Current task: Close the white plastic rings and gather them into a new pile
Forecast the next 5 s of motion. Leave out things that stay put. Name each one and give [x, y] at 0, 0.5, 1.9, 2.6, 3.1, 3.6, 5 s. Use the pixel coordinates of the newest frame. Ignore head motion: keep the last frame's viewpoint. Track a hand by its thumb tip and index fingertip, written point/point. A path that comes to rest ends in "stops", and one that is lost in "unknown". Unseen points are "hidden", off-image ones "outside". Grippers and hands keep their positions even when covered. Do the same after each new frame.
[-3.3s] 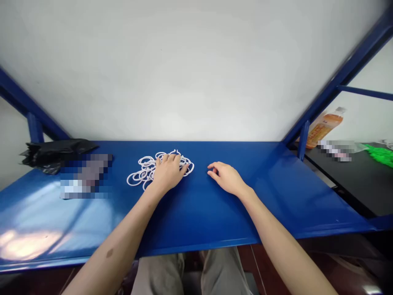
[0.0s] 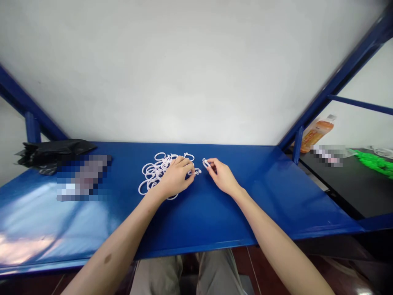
white plastic ring: [206, 164] [204, 170] [228, 169] [228, 169] [228, 169] [228, 169] hidden
white plastic ring: hidden hidden [190, 174] [201, 172] [200, 175] [228, 169] hidden
white plastic ring: hidden hidden hidden hidden hidden [191, 168] [212, 169]
left hand: [194, 172]/[194, 175] [187, 163]/[188, 166] [193, 178]/[191, 179] [199, 169]/[200, 167] [197, 171]/[201, 173] [186, 166]/[187, 167] [205, 177]/[205, 169]
right hand: [208, 167]/[206, 164] [208, 167]/[208, 171] [232, 164]/[227, 162] [207, 172]/[206, 171] [203, 174]/[199, 175] [231, 164]/[229, 158] [211, 164]/[212, 169]

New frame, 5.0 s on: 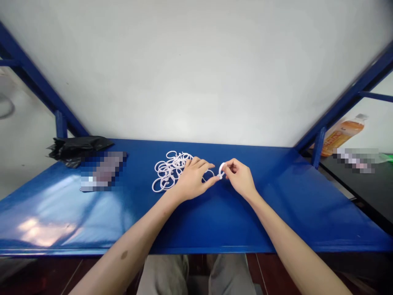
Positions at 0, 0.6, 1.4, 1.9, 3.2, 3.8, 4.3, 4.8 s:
white plastic ring: [222, 170] [210, 175] [211, 173] [238, 167] hidden hidden hidden hidden
white plastic ring: [208, 175] [208, 178] [208, 178] [216, 176] [210, 173] [238, 156] [235, 165] hidden
white plastic ring: hidden hidden hidden hidden hidden [203, 169] [206, 168] [213, 169]
left hand: [216, 178]/[215, 169] [210, 169]/[212, 166] [210, 170]/[210, 171] [214, 180]/[214, 183] [207, 167]/[211, 168] [206, 170]/[206, 167] [207, 170]/[208, 172] [210, 164]/[212, 167]
right hand: [223, 165]/[223, 169] [213, 172]/[212, 171] [217, 169]/[215, 172] [242, 163]/[241, 164] [214, 171]/[211, 173] [242, 157]/[240, 157] [246, 161]/[244, 163] [220, 168]/[216, 169]

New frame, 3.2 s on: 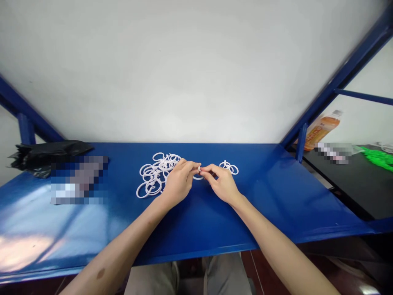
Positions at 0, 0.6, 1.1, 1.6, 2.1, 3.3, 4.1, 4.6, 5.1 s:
white plastic ring: [198, 174] [227, 154] [225, 164] hidden hidden hidden hidden hidden hidden
white plastic ring: hidden [192, 169] [195, 168] [201, 169] [203, 166] [223, 160] [229, 163] hidden hidden
white plastic ring: hidden hidden hidden hidden hidden [185, 174] [186, 174] [188, 174] [197, 172]
left hand: [195, 168]/[199, 168] [195, 170]/[195, 167] [195, 171]/[196, 172] [198, 164]/[200, 167] [199, 169]/[203, 168] [186, 164]/[190, 162] [192, 171]/[187, 168] [191, 175]/[189, 164] [198, 176]/[200, 163]
right hand: [201, 171]/[199, 173] [231, 155]/[229, 155] [234, 159]/[233, 161] [208, 168]/[204, 169] [206, 167]/[207, 165] [224, 157]/[225, 159] [237, 157]/[236, 160] [226, 156]/[224, 156] [203, 171]/[202, 171]

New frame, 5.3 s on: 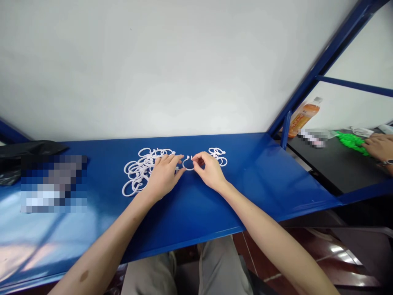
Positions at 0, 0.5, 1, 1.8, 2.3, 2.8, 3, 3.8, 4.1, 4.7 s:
white plastic ring: [189, 164] [188, 165] [192, 168] [225, 154] [226, 154] [228, 154] [228, 154] hidden hidden hidden
white plastic ring: hidden hidden hidden [170, 154] [180, 151] [186, 164] [185, 168] [223, 154] hidden hidden
white plastic ring: hidden hidden hidden [174, 175] [174, 175] [175, 175] [175, 174] [176, 173] [181, 170] [188, 169]
left hand: [184, 166]/[186, 158] [185, 162]/[188, 165] [186, 165]/[190, 171] [167, 159]/[168, 157] [179, 157]/[178, 157] [184, 159]/[184, 164] [185, 163]/[183, 169] [177, 169]/[181, 170] [180, 165]/[181, 166] [184, 164]/[186, 167]
right hand: [195, 162]/[192, 162] [190, 162]/[190, 163] [192, 167]/[190, 172] [234, 155]/[226, 156] [216, 149]/[213, 146] [190, 164]/[188, 162] [190, 167]/[186, 168] [227, 151]/[223, 151] [221, 147]/[217, 147] [190, 167]/[188, 168]

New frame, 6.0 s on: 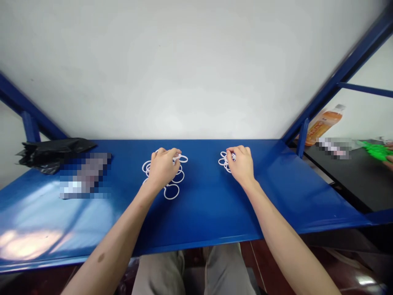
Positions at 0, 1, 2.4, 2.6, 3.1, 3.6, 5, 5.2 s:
white plastic ring: [182, 159] [200, 163] [243, 169] [241, 168] [240, 167] hidden hidden hidden
white plastic ring: [178, 176] [178, 176] [178, 176] [178, 176] [178, 176] [191, 178] [196, 166] [197, 168]
left hand: [177, 159]/[181, 154] [196, 161]/[199, 163] [190, 168]/[195, 167] [191, 168]/[195, 167] [186, 175]/[193, 171] [188, 171]/[193, 170] [194, 161]/[195, 165] [193, 164]/[196, 168]
right hand: [228, 151]/[226, 151] [202, 164]/[201, 160] [249, 172]/[246, 175] [247, 171]/[242, 171] [244, 171]/[242, 170] [208, 173]/[207, 173] [201, 166]/[199, 165] [200, 168]/[198, 169]

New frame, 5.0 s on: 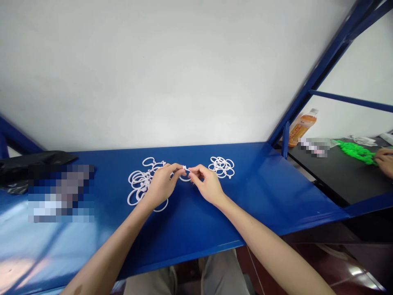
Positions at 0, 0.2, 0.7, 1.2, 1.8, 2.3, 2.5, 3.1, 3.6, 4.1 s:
white plastic ring: [185, 174] [186, 176] [192, 174] [222, 161] [230, 176] [228, 178] [228, 178] [228, 178] hidden hidden
white plastic ring: hidden hidden hidden [174, 174] [177, 173] [186, 175] [187, 172] [190, 179] [222, 168] [222, 171]
left hand: [184, 169]/[185, 172] [182, 172]/[186, 176] [189, 172]/[189, 173] [169, 172]/[172, 168] [171, 167]/[170, 173] [179, 171]/[175, 179] [179, 169]/[176, 177] [188, 175]/[188, 179] [170, 175]/[175, 170] [171, 170]/[173, 171]
right hand: [190, 174]/[188, 173] [190, 176]/[188, 177] [196, 169]/[191, 169] [223, 155]/[222, 156] [228, 170]/[228, 171] [227, 164]/[227, 165] [200, 171]/[200, 167] [194, 179]/[191, 182] [222, 168]/[219, 167] [222, 169]/[220, 170]

